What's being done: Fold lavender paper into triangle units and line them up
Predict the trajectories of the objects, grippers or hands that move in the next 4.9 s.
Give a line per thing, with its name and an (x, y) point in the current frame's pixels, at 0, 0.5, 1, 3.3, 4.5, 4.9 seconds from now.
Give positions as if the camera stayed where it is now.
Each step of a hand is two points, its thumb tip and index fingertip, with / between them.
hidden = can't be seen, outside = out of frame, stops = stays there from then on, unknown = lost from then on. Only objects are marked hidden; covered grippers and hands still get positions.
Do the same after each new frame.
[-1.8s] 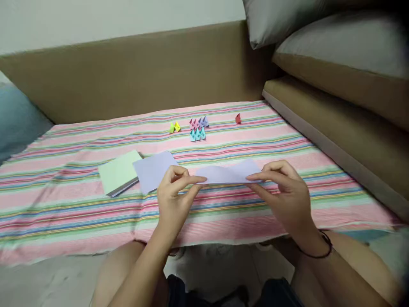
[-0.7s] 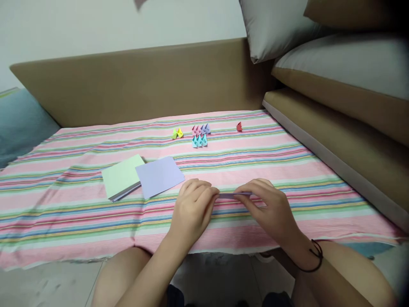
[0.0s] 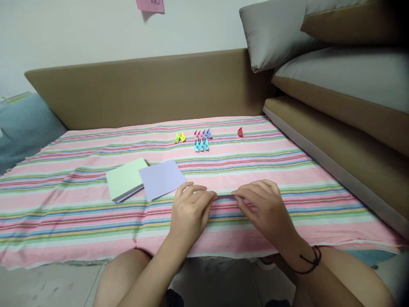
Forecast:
lavender paper sheet: (224, 197) (226, 203) (225, 197) (205, 194) (225, 198) (230, 194)
left hand: (211, 197)/(217, 197) (217, 200)/(222, 201) (203, 194)/(209, 192) (191, 194)/(198, 196) (196, 194)/(198, 202) (230, 211)/(224, 184)
right hand: (238, 197)/(234, 197) (235, 199)/(231, 203) (246, 194)/(242, 195) (208, 136)/(211, 134) (236, 181)/(238, 183) (235, 185)/(236, 187)

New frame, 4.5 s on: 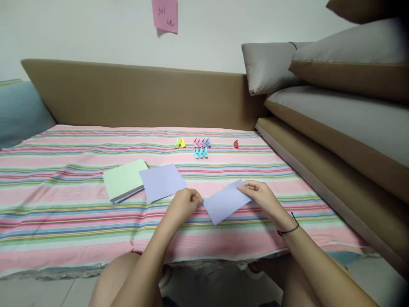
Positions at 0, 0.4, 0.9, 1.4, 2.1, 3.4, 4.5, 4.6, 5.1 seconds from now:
lavender paper sheet: (226, 201) (231, 198) (231, 199) (230, 192) (230, 190) (227, 207) (225, 209) (226, 209) (226, 202)
left hand: (200, 197)/(201, 204) (230, 214)/(225, 189) (239, 220)/(225, 188) (237, 206)/(225, 184) (212, 186)/(218, 192) (216, 208)/(213, 191) (209, 228)/(209, 219) (211, 225)/(209, 220) (227, 214)/(229, 218)
right hand: (238, 186)/(238, 188) (237, 190)/(236, 192) (236, 196)/(237, 189) (236, 193)/(240, 200) (246, 185)/(245, 182) (244, 215)/(245, 217) (257, 227)/(245, 225) (257, 226)/(247, 224) (244, 212)/(239, 198)

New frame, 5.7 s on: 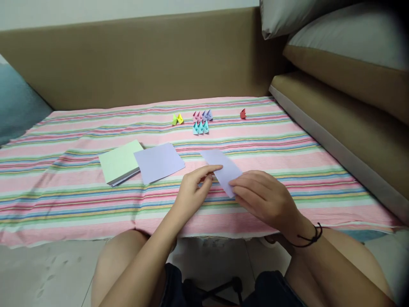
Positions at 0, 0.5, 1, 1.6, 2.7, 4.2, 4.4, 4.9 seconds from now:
lavender paper sheet: (224, 171) (227, 173) (230, 168) (228, 182) (231, 188) (230, 186) stops
left hand: (213, 174)/(221, 165) (216, 178)/(222, 173) (221, 175)/(217, 166) (223, 176)/(219, 178) stops
right hand: (238, 194)/(229, 196) (246, 183)/(236, 183) (238, 177)/(240, 183) (234, 179)/(238, 166) (234, 178)/(235, 180) stops

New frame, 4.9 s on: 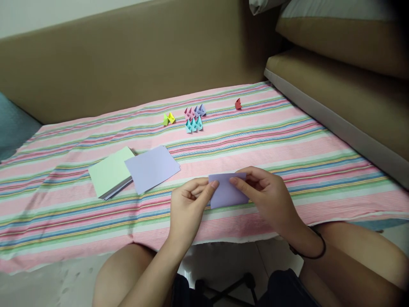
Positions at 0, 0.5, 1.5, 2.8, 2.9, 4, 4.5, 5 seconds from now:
lavender paper sheet: (228, 190) (227, 190) (241, 197) (232, 179) (228, 186) (221, 172) (219, 166) (219, 173)
left hand: (219, 183)/(218, 186) (217, 182)/(217, 187) (228, 194)/(225, 191) (226, 186)/(223, 187) (221, 184)/(220, 187) (207, 175)/(212, 181) (210, 177)/(213, 178) (225, 191)/(222, 182)
right hand: (231, 180)/(232, 180) (229, 179)/(230, 181) (237, 172)/(240, 180) (233, 181)/(230, 179) (231, 185)/(230, 186) (215, 196)/(215, 191) (226, 183)/(226, 175) (225, 191)/(225, 179)

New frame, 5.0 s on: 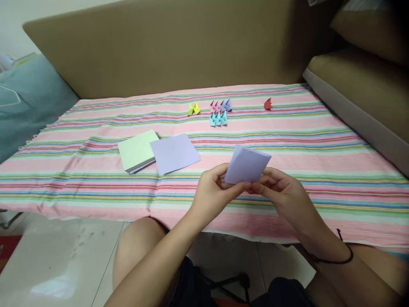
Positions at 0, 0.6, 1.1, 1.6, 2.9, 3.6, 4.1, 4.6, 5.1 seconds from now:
lavender paper sheet: (247, 165) (245, 162) (238, 175) (235, 180) (240, 184) (240, 182) (238, 178) (238, 174) (239, 194)
left hand: (254, 184)/(250, 175) (241, 168)/(241, 180) (236, 165)/(238, 172) (234, 165)/(226, 186) (239, 168)/(239, 183) (236, 165)/(233, 183) (232, 162)/(231, 177) (230, 161)/(229, 172) (245, 181)/(246, 183)
right hand: (250, 184)/(250, 173) (248, 181)/(248, 173) (244, 189)/(245, 179) (241, 188)/(239, 184) (256, 175)/(254, 180) (251, 180)/(252, 187) (246, 180)/(248, 192) (251, 177)/(246, 183) (250, 184)/(244, 189)

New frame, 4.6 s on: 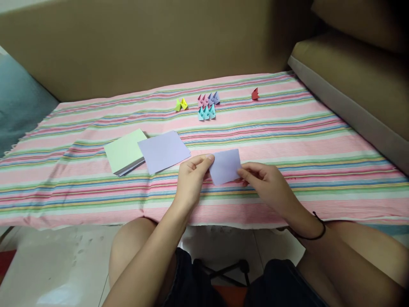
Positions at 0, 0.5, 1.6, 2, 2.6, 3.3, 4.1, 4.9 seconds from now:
lavender paper sheet: (225, 167) (228, 186) (241, 171) (238, 154) (240, 165) (237, 175) (242, 164) (234, 161)
left hand: (216, 155)/(216, 166) (232, 174)/(234, 175) (213, 161)/(213, 165) (235, 170)/(231, 164) (236, 171)/(225, 166) (225, 161)/(222, 176) (238, 180)/(232, 170) (233, 173)/(225, 167)
right hand: (237, 169)/(235, 175) (238, 175)/(233, 181) (254, 158)/(254, 167) (247, 160)/(249, 159) (236, 175)/(237, 161) (232, 181)/(233, 169) (240, 168)/(238, 158) (242, 172)/(241, 163)

